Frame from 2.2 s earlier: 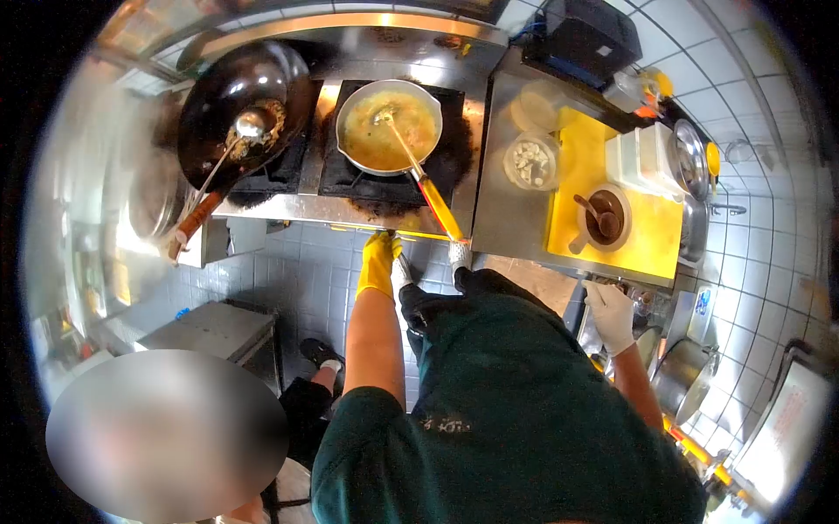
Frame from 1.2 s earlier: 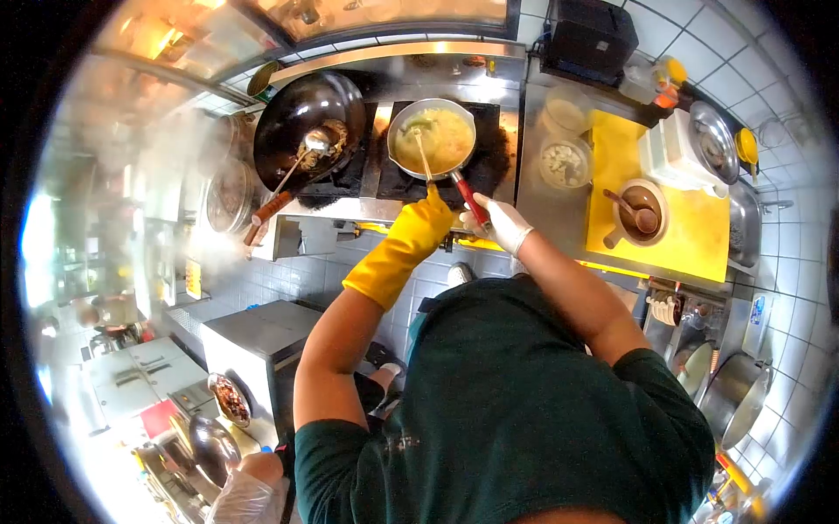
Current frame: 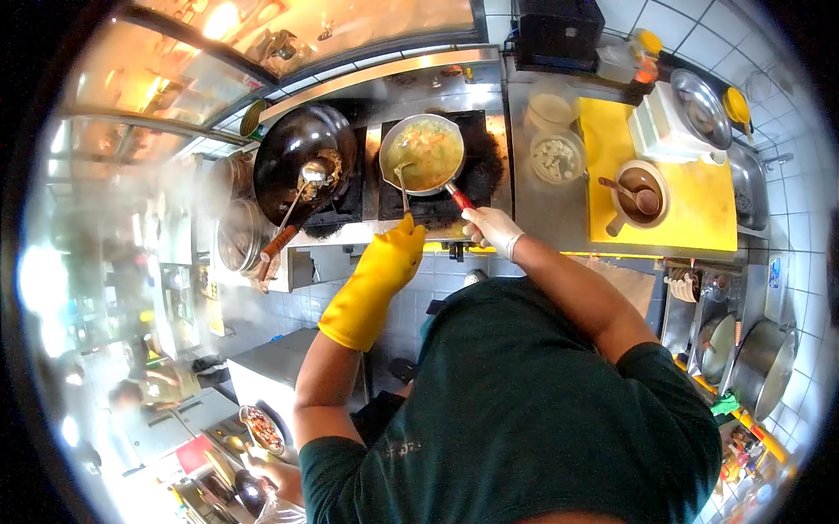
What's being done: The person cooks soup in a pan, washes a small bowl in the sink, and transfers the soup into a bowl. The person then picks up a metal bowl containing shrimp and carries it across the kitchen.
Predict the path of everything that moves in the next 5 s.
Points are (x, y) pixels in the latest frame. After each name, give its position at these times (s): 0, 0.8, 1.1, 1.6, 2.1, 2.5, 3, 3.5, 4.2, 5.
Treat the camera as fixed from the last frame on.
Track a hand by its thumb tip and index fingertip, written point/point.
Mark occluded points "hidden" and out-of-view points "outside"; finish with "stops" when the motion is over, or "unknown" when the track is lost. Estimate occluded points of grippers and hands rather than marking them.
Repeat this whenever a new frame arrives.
steel saucepan with red handle: (422, 155) (422, 154) (422, 154) (422, 154) (422, 153) (422, 154) (421, 155) (421, 157) (501, 163) (674, 264)
metal ladle with yellow handle: (405, 200) (402, 192) (409, 164) (413, 195) (434, 174) (406, 193) (420, 179) (386, 171) (466, 173) (665, 255)
left hand: (412, 246)/(417, 234) (405, 219)/(407, 209) (433, 197)/(434, 185) (396, 251)/(412, 236) (431, 222)/(438, 210) (417, 234)/(414, 231) (418, 201)/(417, 195) (369, 180)/(373, 174) (426, 187)/(440, 179) (662, 262)/(662, 255)
right hand: (466, 211)/(464, 221) (465, 212)/(464, 222) (465, 212)/(464, 221) (465, 212)/(464, 220) (465, 213)/(465, 222) (464, 212)/(464, 223) (458, 211)/(461, 220) (445, 222)/(454, 222) (502, 271)/(506, 277) (644, 353)/(641, 357)

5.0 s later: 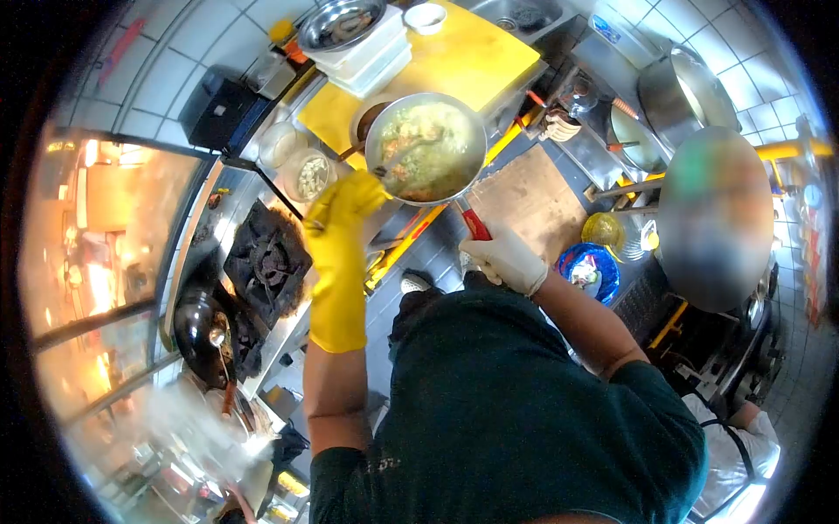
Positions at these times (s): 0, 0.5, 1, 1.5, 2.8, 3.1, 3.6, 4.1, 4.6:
steel saucepan with red handle: (426, 149) (435, 107) (418, 91) (407, 85) (392, 78) (392, 77) (381, 80) (374, 77) (389, 74)
metal ladle with yellow handle: (391, 161) (403, 144) (375, 151) (353, 139) (347, 154) (363, 154) (403, 167) (385, 159) (376, 162)
left hand: (346, 189)/(355, 179) (408, 205)/(412, 184) (386, 215)/(389, 195) (366, 202)/(368, 180) (361, 204)/(359, 183) (390, 193)/(383, 170) (427, 237)/(430, 220) (407, 207)/(405, 192) (399, 227)/(396, 215)
right hand: (463, 248)/(471, 251) (451, 204)/(459, 208) (416, 178)/(430, 178) (408, 179)/(417, 178) (420, 168)/(429, 158) (430, 159)/(441, 148) (451, 137)/(458, 126) (450, 132)/(455, 121) (461, 136)/(466, 124)

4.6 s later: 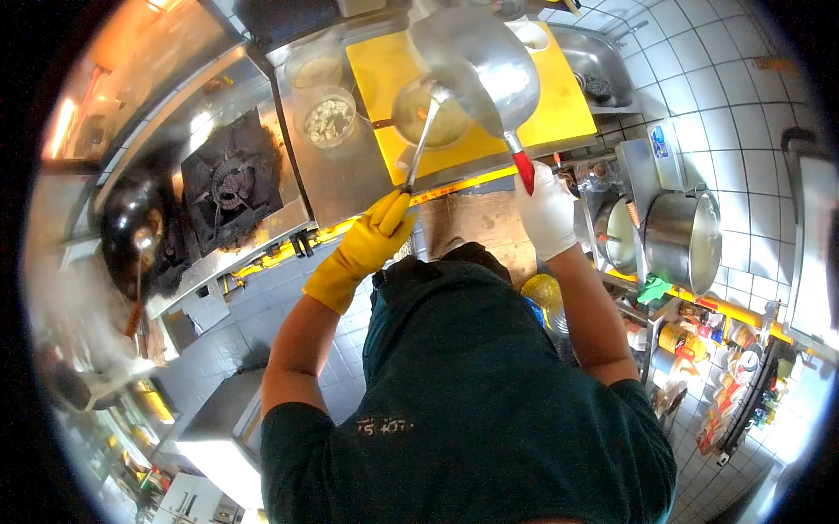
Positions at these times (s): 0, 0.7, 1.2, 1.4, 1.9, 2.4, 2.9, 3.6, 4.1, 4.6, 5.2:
steel saucepan with red handle: (480, 71) (563, 78) (615, 77) (602, 72) (589, 67) stops
metal ladle with yellow handle: (419, 151) (498, 124) (613, 88) (600, 81) (575, 69) stops
beige clay bowl with handle: (430, 113) (430, 113) (430, 113) (430, 113) (446, 110) (456, 105) (446, 111) (398, 254) (297, 404) (186, 442) (122, 408)
brown wooden spoon: (383, 123) (383, 123) (383, 123) (383, 123) (412, 143) (429, 140) (419, 150) (377, 293) (314, 430) (208, 462) (135, 423)
left hand: (406, 228)/(412, 216) (486, 199)/(505, 185) (565, 124)/(553, 96) (412, 169)/(392, 145) (454, 167)/(443, 171) (466, 157)/(460, 162) (468, 154)/(464, 159) (432, 295)/(428, 291) (340, 409)/(339, 406) (219, 443)/(220, 445) (141, 412)/(142, 413)
right hand: (519, 179)/(530, 171) (587, 159)/(591, 158) (616, 108)/(613, 109) (603, 97)/(599, 98) (606, 85)/(609, 86) (622, 51)/(622, 45) (634, 82)/(642, 70) (502, 170)/(505, 132) (478, 187)/(481, 135) (368, 193)/(367, 149) (186, 254)/(175, 229)

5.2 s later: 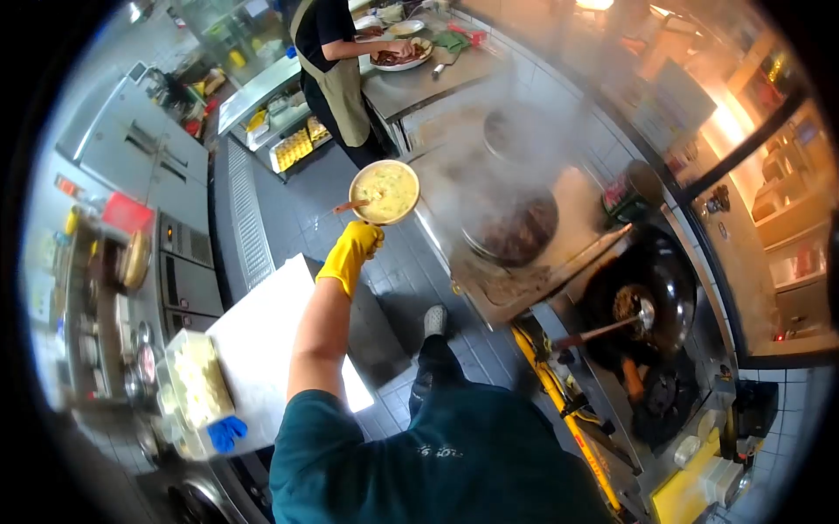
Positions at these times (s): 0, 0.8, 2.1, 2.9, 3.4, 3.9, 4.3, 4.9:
beige clay bowl with handle: (384, 191) (396, 89) hidden hidden hidden hidden hidden hidden
brown wooden spoon: (349, 206) (374, 96) hidden hidden hidden hidden hidden hidden
metal bowl of shrimp: (737, 488) (737, 488) (737, 488) (737, 488) (737, 488) (735, 486) (719, 503) outside
white lidded plastic container: (722, 481) (722, 481) (722, 481) (722, 481) (722, 481) (723, 481) (708, 493) (681, 523)
left hand: (381, 234)/(380, 237) (396, 112)/(396, 115) (492, 422)/(502, 393) outside/(658, 523) (708, 488)/(710, 473) (733, 469)/(723, 461) (724, 486)/(714, 479) outside/(688, 516)
right hand: (650, 408)/(671, 399) (610, 378)/(625, 376) outside/(467, 522) outside outside (732, 494)/(729, 485) (722, 497)/(717, 492) (699, 516)/(697, 510)

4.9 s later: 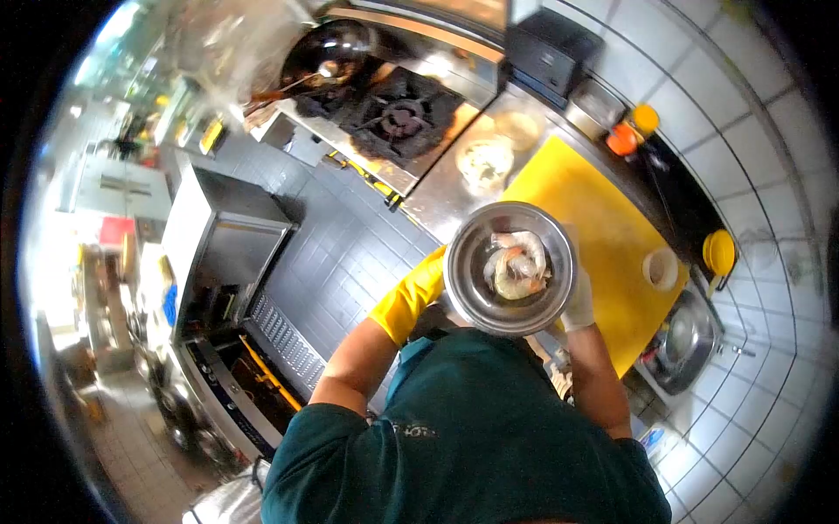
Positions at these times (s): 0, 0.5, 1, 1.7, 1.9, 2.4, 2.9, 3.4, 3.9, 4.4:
metal bowl of shrimp: (510, 269) (298, 248) (195, 251) (151, 226) (151, 216) (150, 188) (148, 166) (144, 153) (146, 134) (155, 122)
white lidded plastic container: (514, 272) (319, 249) (211, 239) (164, 218) (160, 211) (155, 187) (153, 163) (146, 151) (147, 134) (155, 122)
white lidded plastic container: hidden hidden (239, 225) (185, 216) (179, 206) (171, 181) (167, 163) hidden hidden hidden
white lidded plastic container: hidden hidden hidden (206, 220) (198, 204) (189, 180) (183, 162) hidden hidden hidden
left hand: (472, 235)/(484, 235) (246, 257)/(275, 247) (179, 254)/(197, 247) (159, 246)/(168, 244) (153, 236)/(160, 235) (147, 203)/(152, 204) (148, 174)/(152, 175) (142, 169)/(145, 169) (139, 145)/(144, 144) (148, 133)/(152, 133)
right hand: (562, 260)/(552, 248) (352, 214)/(345, 214) (216, 219)/(217, 221) (152, 198)/(156, 203) (150, 196)/(154, 201) (152, 181)/(156, 185) (150, 157)/(152, 161) (144, 140)/(146, 145) (150, 124)/(151, 127) (159, 111)/(160, 115)

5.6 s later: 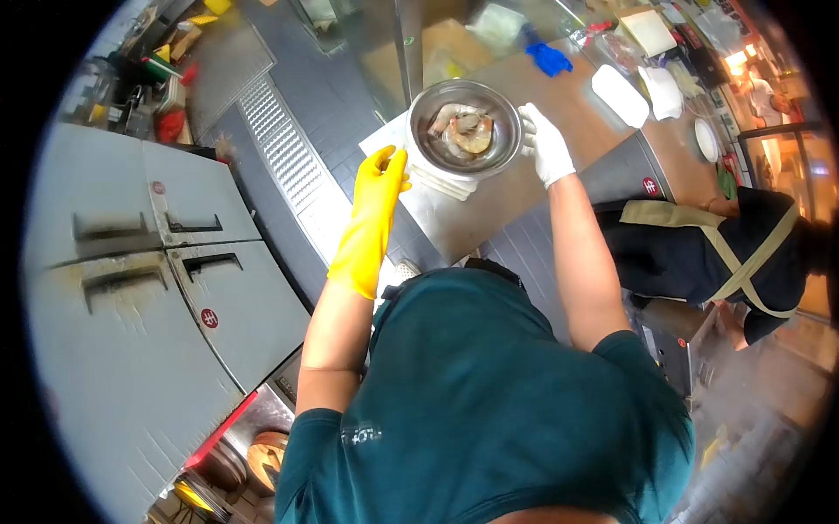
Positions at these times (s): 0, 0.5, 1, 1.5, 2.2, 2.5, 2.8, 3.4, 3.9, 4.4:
metal bowl of shrimp: (465, 128) (465, 128) (460, 125) (461, 128) (465, 133) (462, 133) (466, 131) (463, 140) (431, 142) (445, 151)
white lidded plastic container: (455, 153) (455, 153) (454, 145) (454, 147) (456, 151) (453, 151) (456, 150) (455, 154) (426, 157) (437, 163)
white lidded plastic container: (447, 173) (447, 173) (447, 173) (447, 173) (447, 173) (447, 173) (447, 173) (467, 142) (468, 143) (549, 135)
left hand: (402, 148)/(397, 148) (422, 163)/(414, 157) (430, 160)/(425, 150) (430, 175)/(404, 167) (439, 180)/(408, 169) (432, 180)/(405, 171) (441, 168)/(408, 152) (430, 172)/(422, 157) (403, 175)/(410, 165) (424, 185)/(411, 168)
right hand: (527, 105)/(516, 109) (517, 97)/(503, 98) (503, 105)/(492, 102) (507, 109)/(495, 104) (507, 118)/(493, 111) (507, 117)/(492, 111) (507, 127)/(495, 117) (504, 133)/(503, 148) (504, 139)/(504, 143) (575, 131)/(573, 134)

